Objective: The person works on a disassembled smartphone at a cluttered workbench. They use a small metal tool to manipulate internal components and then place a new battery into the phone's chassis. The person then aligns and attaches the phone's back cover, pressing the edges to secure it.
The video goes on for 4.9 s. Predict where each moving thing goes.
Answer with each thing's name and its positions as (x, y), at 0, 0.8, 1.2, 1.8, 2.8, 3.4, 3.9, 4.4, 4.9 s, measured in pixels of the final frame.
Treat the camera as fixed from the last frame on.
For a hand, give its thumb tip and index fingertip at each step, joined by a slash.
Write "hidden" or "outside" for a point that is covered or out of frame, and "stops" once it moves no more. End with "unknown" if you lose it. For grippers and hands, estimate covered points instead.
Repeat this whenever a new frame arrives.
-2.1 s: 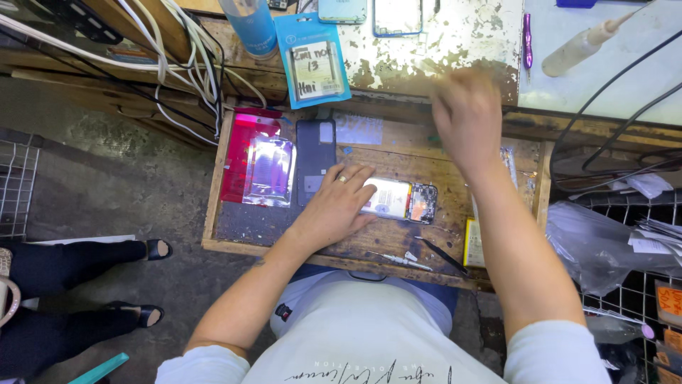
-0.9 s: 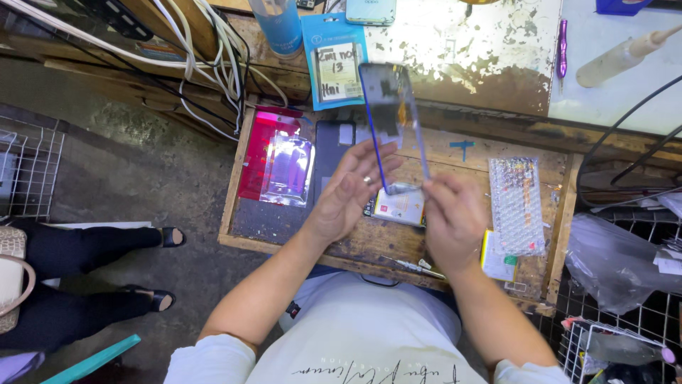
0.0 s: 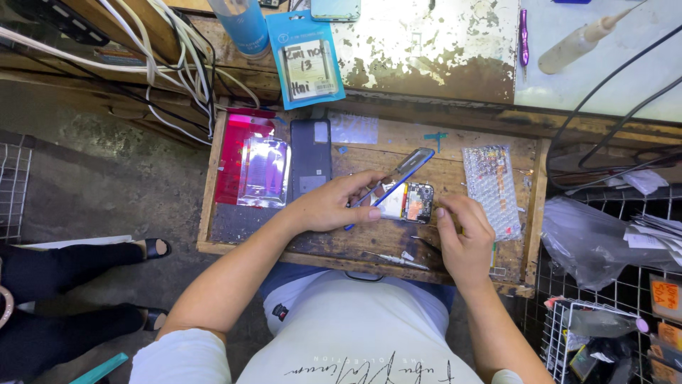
blue-edged phone back frame: (390, 188) (419, 191) (412, 190) (411, 187) (418, 175) (419, 175) (415, 187) (411, 198) (399, 209)
left hand: (382, 217)/(388, 177) (410, 219)/(409, 183) (401, 213)/(414, 193) (397, 203)/(412, 181) (412, 194)/(419, 170) (410, 198)/(421, 171) (396, 211)/(412, 171) (393, 228)/(420, 179) (402, 186)/(409, 175)
right hand: (442, 209)/(445, 200) (410, 212)/(416, 199) (416, 202)/(417, 193) (415, 202)/(414, 192) (412, 201)/(413, 194) (414, 200)/(417, 189) (428, 199)/(430, 185) (422, 197)/(418, 189) (418, 214)/(419, 199)

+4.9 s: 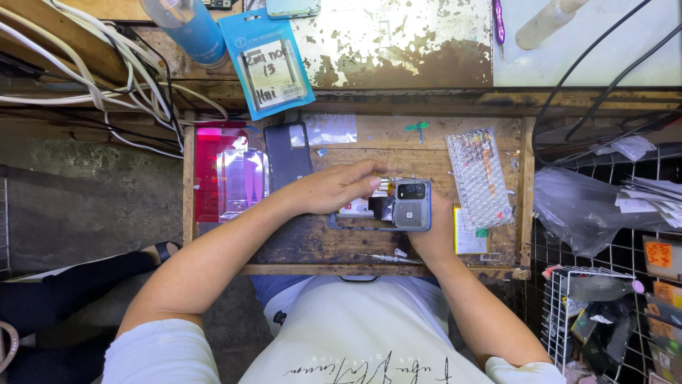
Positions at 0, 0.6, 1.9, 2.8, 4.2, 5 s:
blue-edged phone back frame: (380, 205) (379, 226) (384, 221) (378, 218) (381, 223) (381, 225)
left hand: (381, 182)/(389, 169) (383, 190)/(381, 193) (387, 194)/(382, 192) (369, 209)/(382, 192) (369, 199)/(379, 188) (368, 202)/(382, 187)
right hand: (402, 207)/(402, 191) (393, 195)/(394, 187) (410, 202)/(411, 187) (398, 195)/(399, 189) (409, 206)/(401, 188) (404, 205)/(395, 186)

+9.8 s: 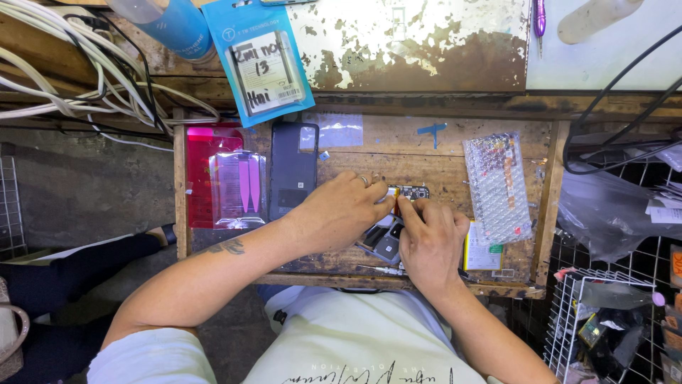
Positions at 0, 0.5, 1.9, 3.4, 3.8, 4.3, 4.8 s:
blue-edged phone back frame: (380, 238) (380, 236) (381, 212) (386, 212) (385, 218) (364, 215) (372, 213)
opened smartphone body with battery: (391, 203) (391, 203) (379, 207) (385, 207) (385, 210) (377, 204) (385, 203)
left hand: (367, 218)/(388, 196) (367, 218)/(386, 199) (351, 242)/(361, 187) (366, 243)/(383, 200) (363, 248)/(384, 196) (370, 244)/(358, 155) (364, 226)/(376, 167)
right hand: (410, 226)/(401, 197) (411, 220)/(400, 198) (429, 199)/(429, 183) (438, 226)/(440, 199) (439, 225)/(429, 203) (371, 271)/(382, 206) (367, 264)/(400, 205)

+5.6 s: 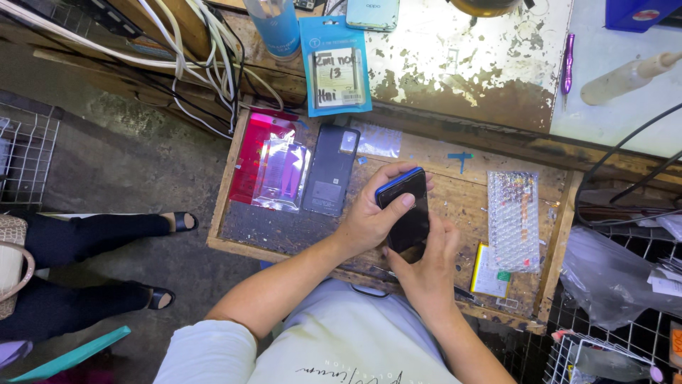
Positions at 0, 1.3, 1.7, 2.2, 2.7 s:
blue-edged phone back frame: (402, 210) (408, 213) (415, 217) (397, 215) (389, 218)
opened smartphone body with battery: (405, 214) (410, 218) (414, 222) (397, 221) (390, 224)
left hand: (412, 197)/(416, 168) (395, 194)/(401, 185) (385, 205)/(384, 200) (385, 220)/(390, 214) (384, 222)/(388, 218)
right hand: (388, 252)/(431, 209) (417, 252)/(448, 216) (429, 248)/(444, 221) (411, 231)/(406, 214) (397, 226)/(396, 215)

